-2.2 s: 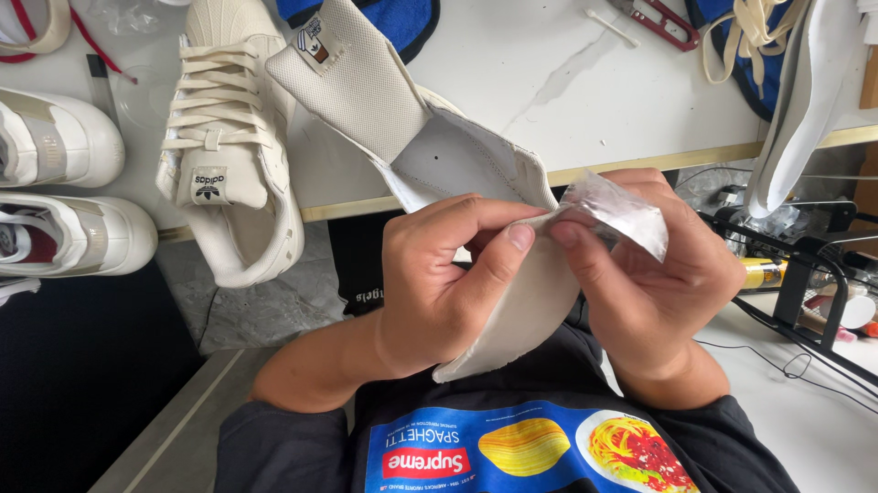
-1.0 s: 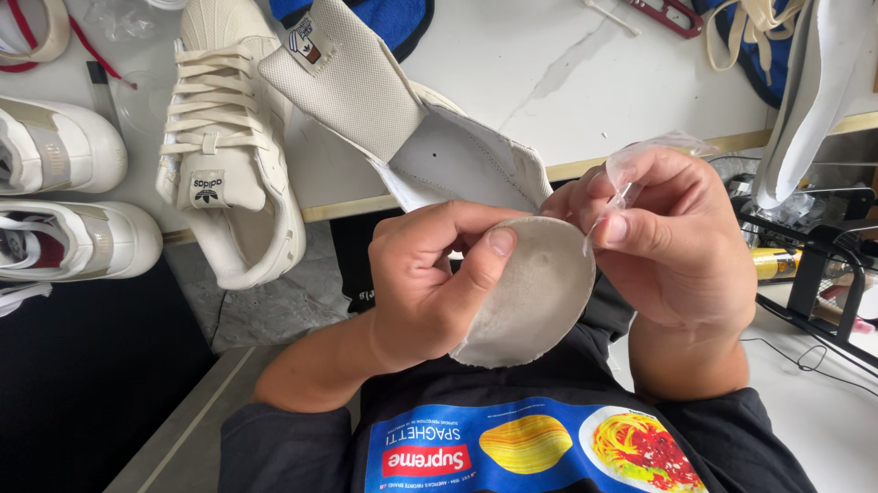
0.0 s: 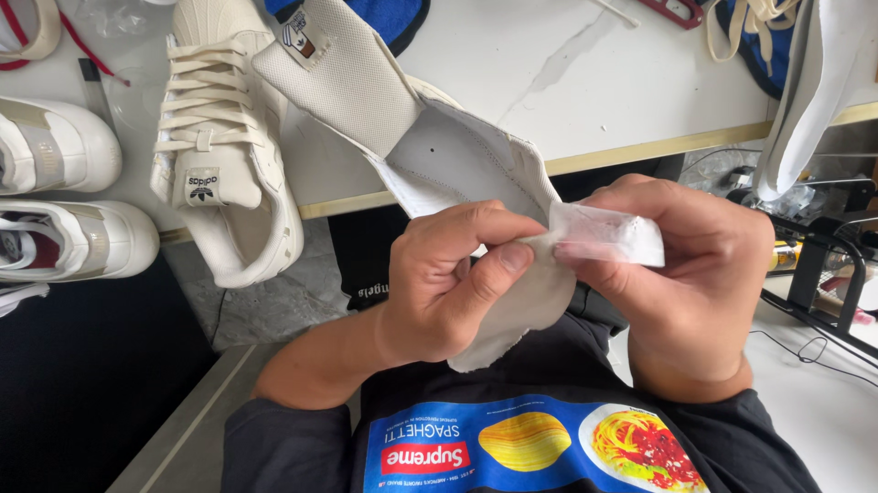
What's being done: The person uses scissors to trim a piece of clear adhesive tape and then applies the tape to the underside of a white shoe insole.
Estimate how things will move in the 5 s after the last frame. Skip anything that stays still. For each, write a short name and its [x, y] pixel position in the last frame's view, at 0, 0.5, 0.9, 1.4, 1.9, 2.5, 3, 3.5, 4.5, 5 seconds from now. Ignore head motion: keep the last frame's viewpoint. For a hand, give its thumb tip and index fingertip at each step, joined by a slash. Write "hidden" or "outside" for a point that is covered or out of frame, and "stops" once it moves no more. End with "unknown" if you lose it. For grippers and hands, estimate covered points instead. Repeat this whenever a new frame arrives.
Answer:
white shoe insole: [521, 299] [527, 305] [522, 294] [514, 286] [517, 283] [529, 291] [527, 276] [519, 267] [488, 243] [498, 241]
piece of clear adhesive tape: [606, 234] [627, 222] [646, 224] [627, 232] [601, 226] [600, 225] [678, 248] [605, 258] [784, 208] [571, 213]
left hand: [516, 250]/[535, 239] [525, 267]/[545, 272] [510, 251]/[533, 249] [502, 236]/[513, 255] [513, 227]/[520, 254] [525, 243]/[533, 263] [494, 223]/[503, 248] [487, 213]/[490, 238] [437, 171]/[446, 198] [458, 199]/[460, 221]
right hand: [568, 252]/[580, 236] [606, 250]/[580, 249] [632, 239]/[603, 243] [598, 249]/[587, 234] [553, 250]/[565, 225] [592, 242]/[594, 243] [683, 243]/[657, 230] [588, 257]/[604, 258] [735, 201]/[709, 203] [556, 221]/[574, 203]

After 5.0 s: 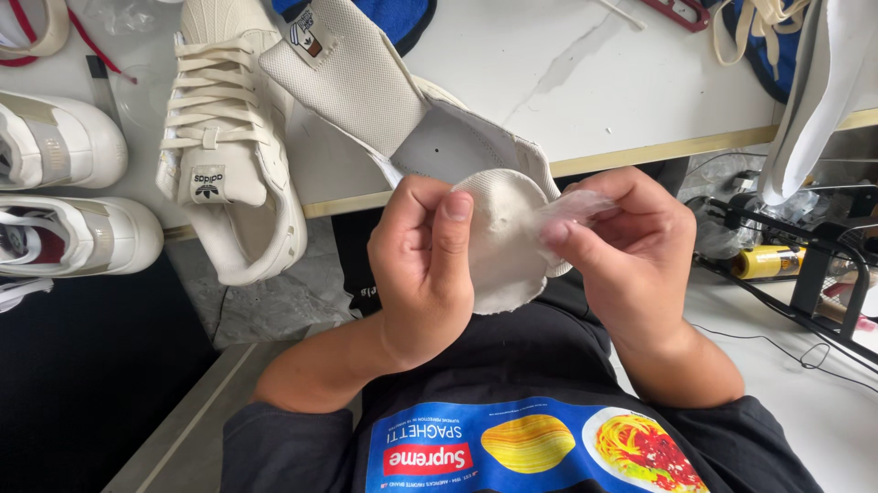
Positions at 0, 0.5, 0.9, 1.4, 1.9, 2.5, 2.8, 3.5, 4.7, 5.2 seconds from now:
white shoe insole: [501, 244] [507, 238] [498, 223] [502, 221] [495, 215] [494, 203] [492, 183] [498, 173] [549, 186] [565, 188]
piece of clear adhesive tape: [573, 216] [635, 202] [650, 184] [605, 199] [555, 186] [599, 185] [590, 191] [574, 184] [597, 150] [583, 165]
left hand: [461, 202]/[462, 224] [440, 157]/[463, 182] [447, 168]/[453, 196] [446, 148]/[455, 183] [461, 133]/[442, 147] [426, 137]/[419, 153] [437, 145]/[429, 156] [462, 149]/[408, 112] [522, 187]/[510, 180] [505, 184]/[520, 148]
right hand: [559, 224]/[577, 206] [628, 191]/[637, 197] [657, 181]/[650, 198] [606, 220]/[607, 206] [572, 208]/[570, 185] [590, 224]/[613, 182] [576, 227]/[607, 191] [602, 219]/[590, 183] [584, 178]/[748, 58] [597, 162]/[601, 148]

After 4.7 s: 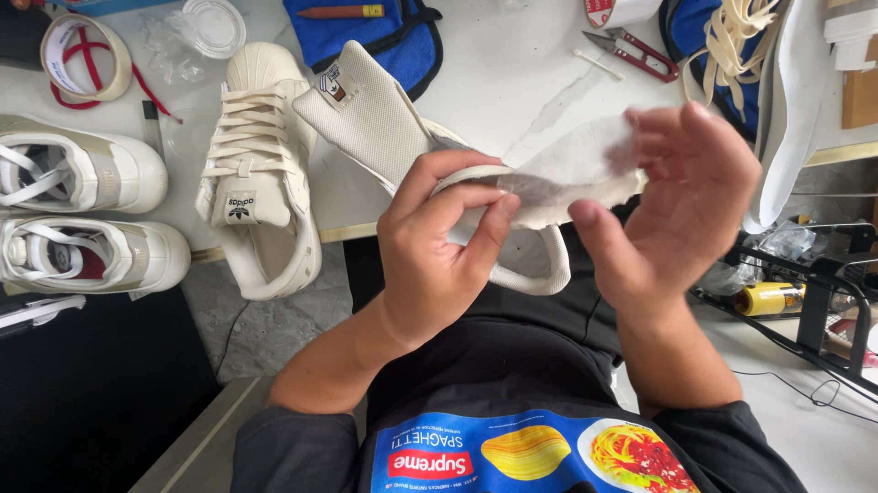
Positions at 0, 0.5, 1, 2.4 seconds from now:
white shoe insole: [535, 199] [549, 200] [557, 192] [560, 193]
piece of clear adhesive tape: [573, 167] [563, 180] [585, 222] [605, 238]
left hand: [512, 200]/[501, 194] [498, 198]/[510, 168] [491, 202]/[481, 147] [495, 234]/[469, 178]
right hand: [564, 190]/[690, 90] [576, 179]/[577, 165] [592, 220]/[614, 186] [608, 235]/[644, 223]

